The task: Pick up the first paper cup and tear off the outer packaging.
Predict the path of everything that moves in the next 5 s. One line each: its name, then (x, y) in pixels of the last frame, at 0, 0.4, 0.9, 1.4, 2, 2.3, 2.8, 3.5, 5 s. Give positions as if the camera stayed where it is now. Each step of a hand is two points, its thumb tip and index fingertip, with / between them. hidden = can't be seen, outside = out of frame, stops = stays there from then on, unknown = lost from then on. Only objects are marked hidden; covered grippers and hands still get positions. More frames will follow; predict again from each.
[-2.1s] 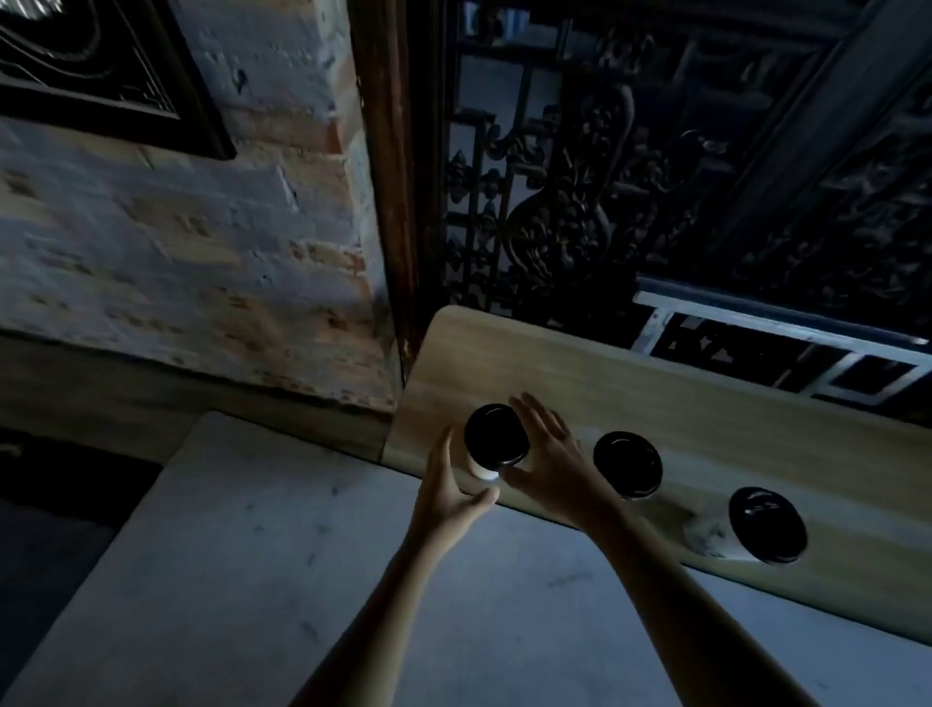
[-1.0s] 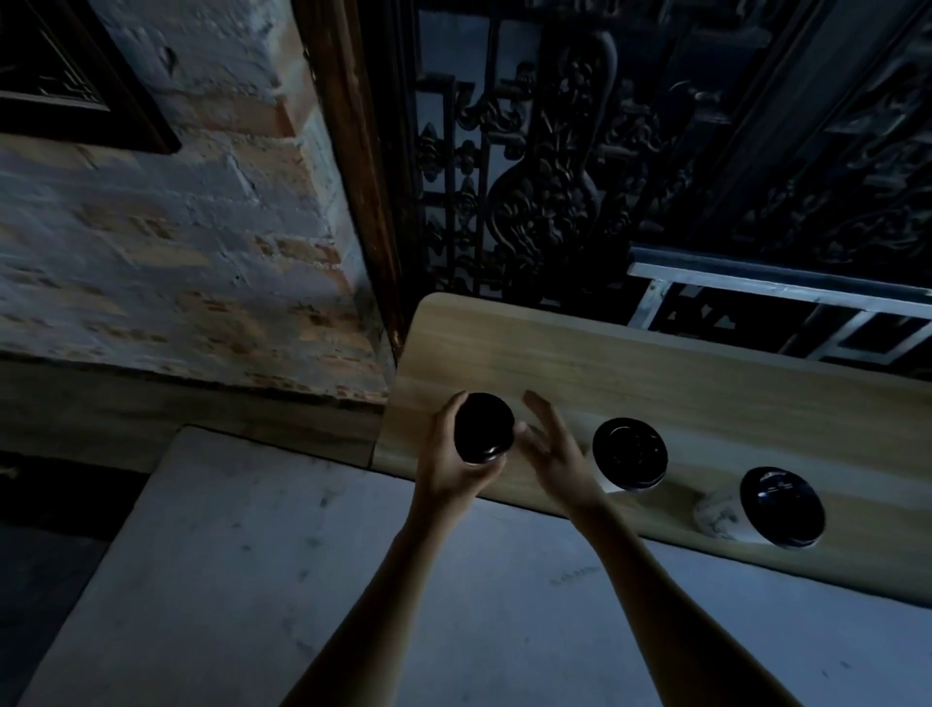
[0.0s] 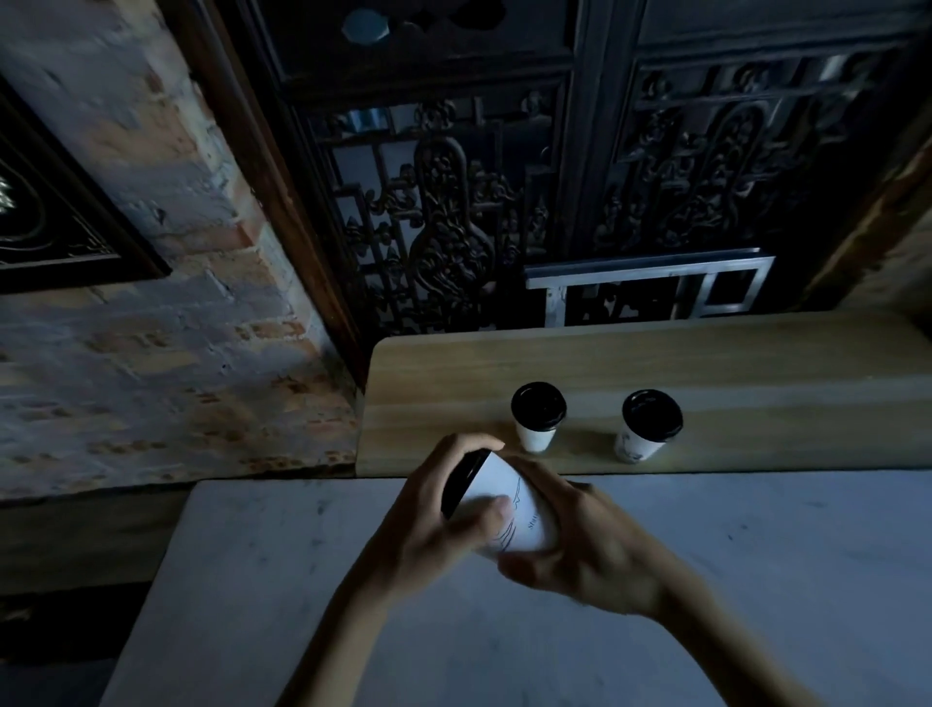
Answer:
white paper cup with black lid: (502, 506) (543, 567) (587, 639) (601, 649) (574, 619) (594, 652) (601, 657) (573, 580) (550, 614)
left hand: (508, 500)/(506, 447) (529, 527)/(542, 493) (515, 547)/(565, 504) (502, 503)/(568, 493) (491, 512)/(550, 477) (521, 547)/(572, 475) (532, 555)/(575, 477) (537, 526)/(513, 470) (531, 567)/(486, 479)
right hand: (503, 557)/(492, 453) (520, 621)/(509, 513) (548, 643)/(531, 589) (591, 672)/(535, 602) (552, 701)/(539, 546) (570, 684)/(541, 563) (568, 692)/(547, 569) (571, 639)/(586, 523) (589, 645)/(523, 585)

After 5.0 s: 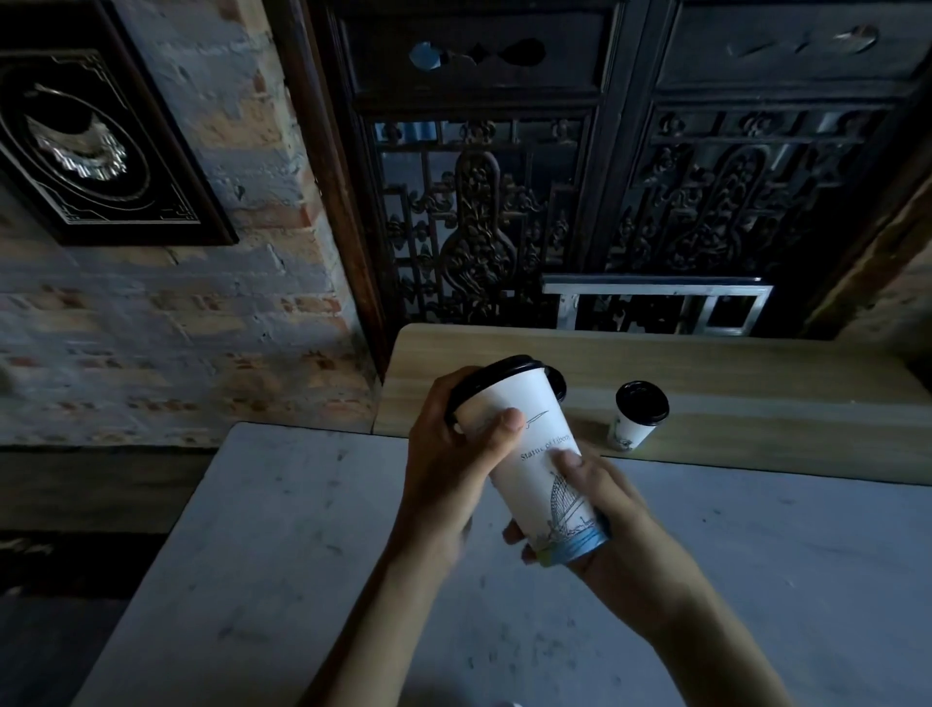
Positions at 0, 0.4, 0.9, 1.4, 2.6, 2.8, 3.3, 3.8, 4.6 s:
white paper cup with black lid: (530, 459) (532, 461) (545, 465) (567, 460) (588, 411) (594, 419) (574, 417) (533, 425) (452, 481)
left hand: (520, 415)/(494, 373) (527, 414)/(499, 372) (537, 420)/(520, 376) (510, 404)/(524, 383) (543, 405)/(549, 396) (524, 401)/(600, 430) (540, 423)/(529, 396) (474, 398)/(505, 398) (416, 475)/(430, 460)
right hand: (554, 462)/(513, 454) (551, 459)/(527, 436) (553, 468)/(538, 415) (636, 379)/(560, 405) (618, 346)/(573, 366) (628, 355)/(583, 342) (605, 368)/(634, 321) (527, 424)/(544, 369) (485, 474)/(466, 463)

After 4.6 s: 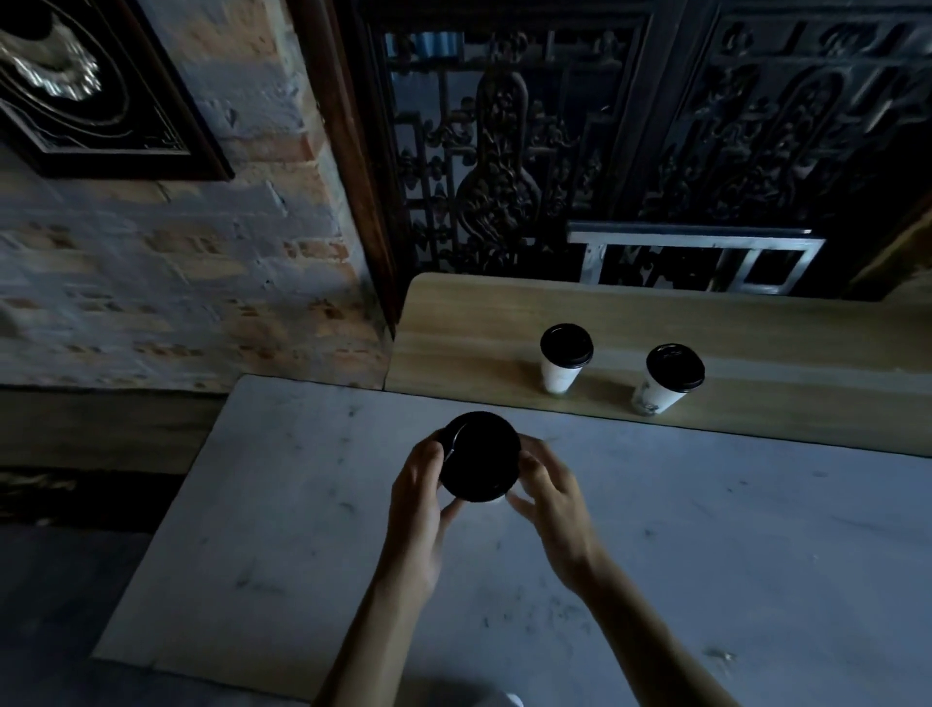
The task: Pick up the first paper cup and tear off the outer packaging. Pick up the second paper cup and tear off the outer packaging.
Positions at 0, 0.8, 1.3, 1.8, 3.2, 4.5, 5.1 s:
white paper cup with black lid: (479, 458) (451, 500) (445, 503) (444, 510) (448, 521) stops
left hand: (436, 445)/(451, 429) (415, 484)/(422, 475) (412, 493)/(418, 478) (411, 500)/(418, 486) (472, 437)/(452, 399) (588, 352)/(573, 321) (559, 329)/(555, 312)
right hand: (514, 449)/(491, 435) (472, 489)/(457, 487) (462, 486)/(453, 490) (460, 493)/(454, 495) (523, 458)/(551, 426) (549, 374)/(563, 352) (546, 383)/(563, 345)

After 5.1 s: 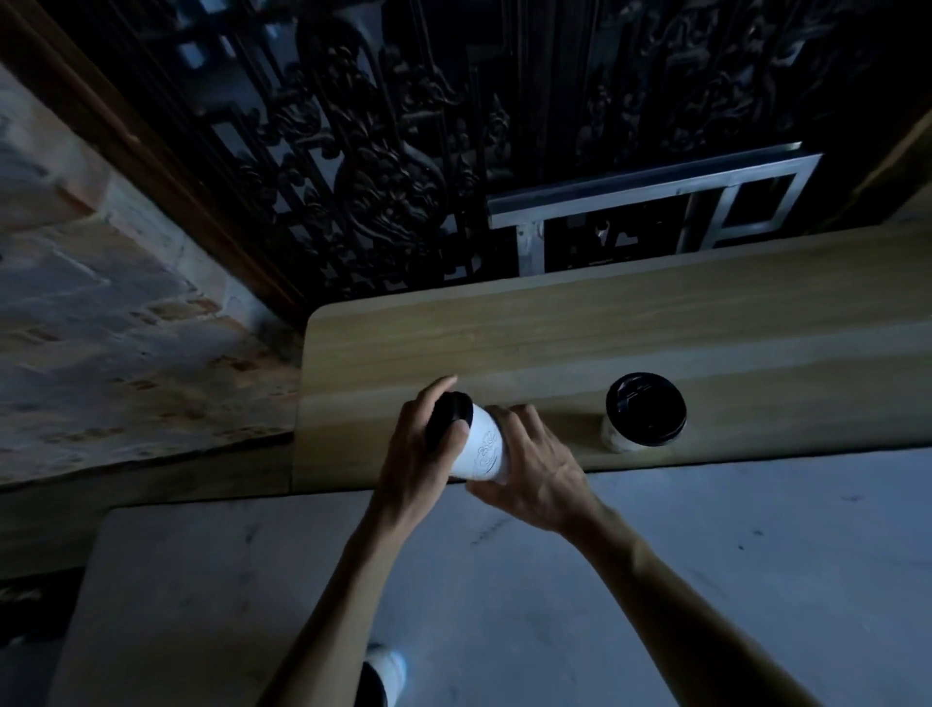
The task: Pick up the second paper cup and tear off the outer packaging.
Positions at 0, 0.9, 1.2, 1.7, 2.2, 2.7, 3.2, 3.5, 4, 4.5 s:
white paper cup with black lid: (470, 439) (435, 681) outside outside outside outside outside outside outside outside
left hand: (462, 424)/(462, 379) (364, 616)/(434, 576) outside/(424, 636) outside/(443, 615) outside/(462, 631) outside/(472, 639) (388, 657)/(457, 602) (401, 656)/(479, 601) (414, 630)/(489, 628) (419, 636)/(476, 686)
right hand: (467, 486)/(487, 414) outside/(447, 597) outside/(439, 645) outside/(451, 663) outside/(462, 651) outside/(470, 645) outside/(494, 691) outside outside outside/(512, 685)

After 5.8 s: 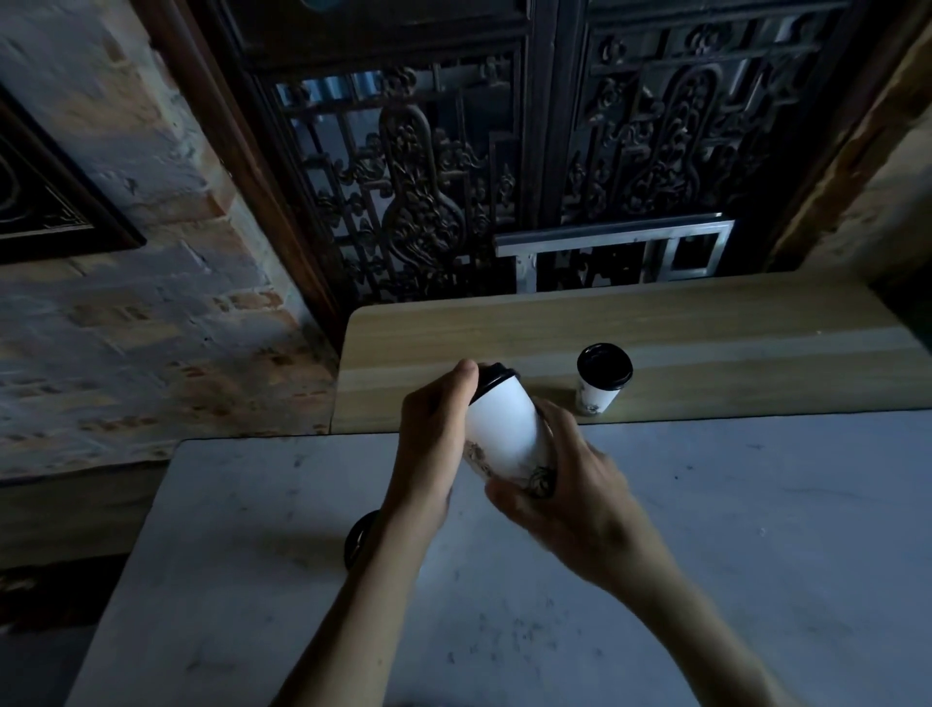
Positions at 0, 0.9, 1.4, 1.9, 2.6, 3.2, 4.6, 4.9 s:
white paper cup with black lid: (510, 434) (521, 451) (556, 417) (585, 392) (593, 397) (597, 398) (555, 474) (550, 488)
left hand: (468, 363)/(501, 383) (447, 371)/(487, 368) (501, 401)/(554, 411) (502, 400)/(566, 409) (528, 399)/(553, 405) (575, 440)/(546, 395) (508, 446)/(541, 437) (513, 482)/(530, 464)
right hand: (489, 490)/(517, 406) (531, 449)/(520, 403) (627, 341)/(604, 304) (597, 325)/(600, 314) (618, 322)/(592, 332) (628, 334)/(595, 335) (590, 471)/(571, 424) (585, 486)/(556, 463)

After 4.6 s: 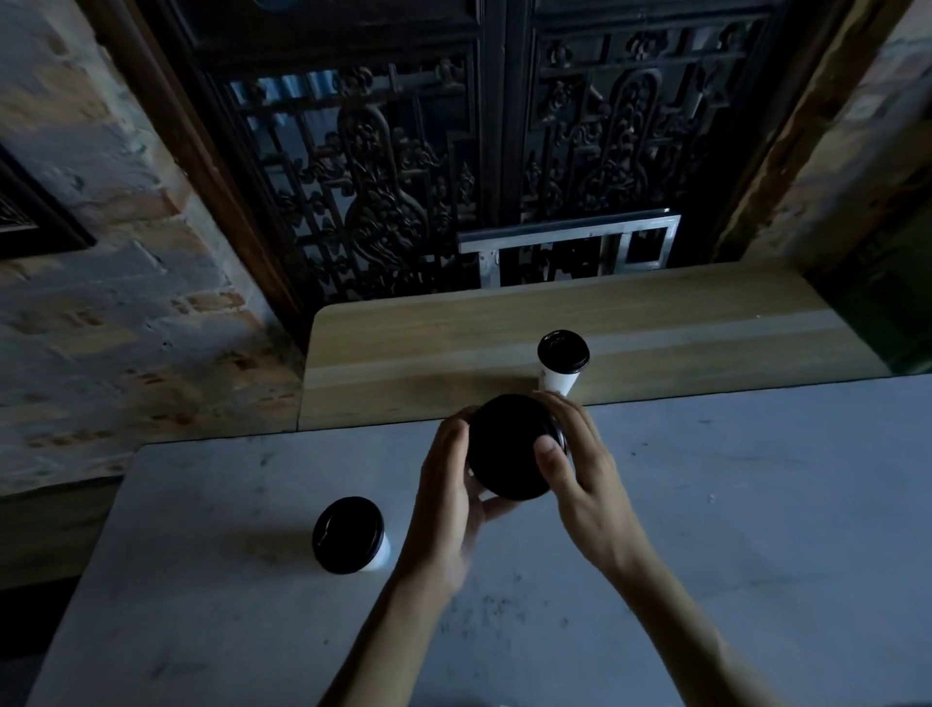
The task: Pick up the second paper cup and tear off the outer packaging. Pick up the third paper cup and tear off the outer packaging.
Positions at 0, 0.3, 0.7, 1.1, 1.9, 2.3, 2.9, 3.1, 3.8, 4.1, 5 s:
white paper cup with black lid: (514, 448) (511, 464) (498, 522) (495, 536) (485, 544) stops
white paper cup with black lid: (561, 361) (561, 361) (561, 361) (561, 361) (561, 361) (561, 361) (565, 357) (565, 362) (555, 354) (561, 364) (578, 403)
left hand: (464, 417)/(497, 410) (472, 453)/(489, 438) (468, 505)/(479, 500) (470, 528)/(476, 518) (483, 480)/(464, 453) (534, 408)/(508, 370) (581, 364)/(560, 324) (584, 368)/(566, 324) (564, 325)/(559, 312) (545, 317)/(556, 328) (564, 349)/(586, 353)
right hand: (537, 431)/(523, 395) (539, 453)/(513, 435) (517, 504)/(503, 492) (513, 518)/(500, 512) (534, 479)/(539, 459) (554, 424)/(577, 395) (556, 381)/(586, 363) (550, 382)/(571, 356) (550, 381)/(563, 352) (562, 391)/(573, 350) (566, 440)/(579, 368)

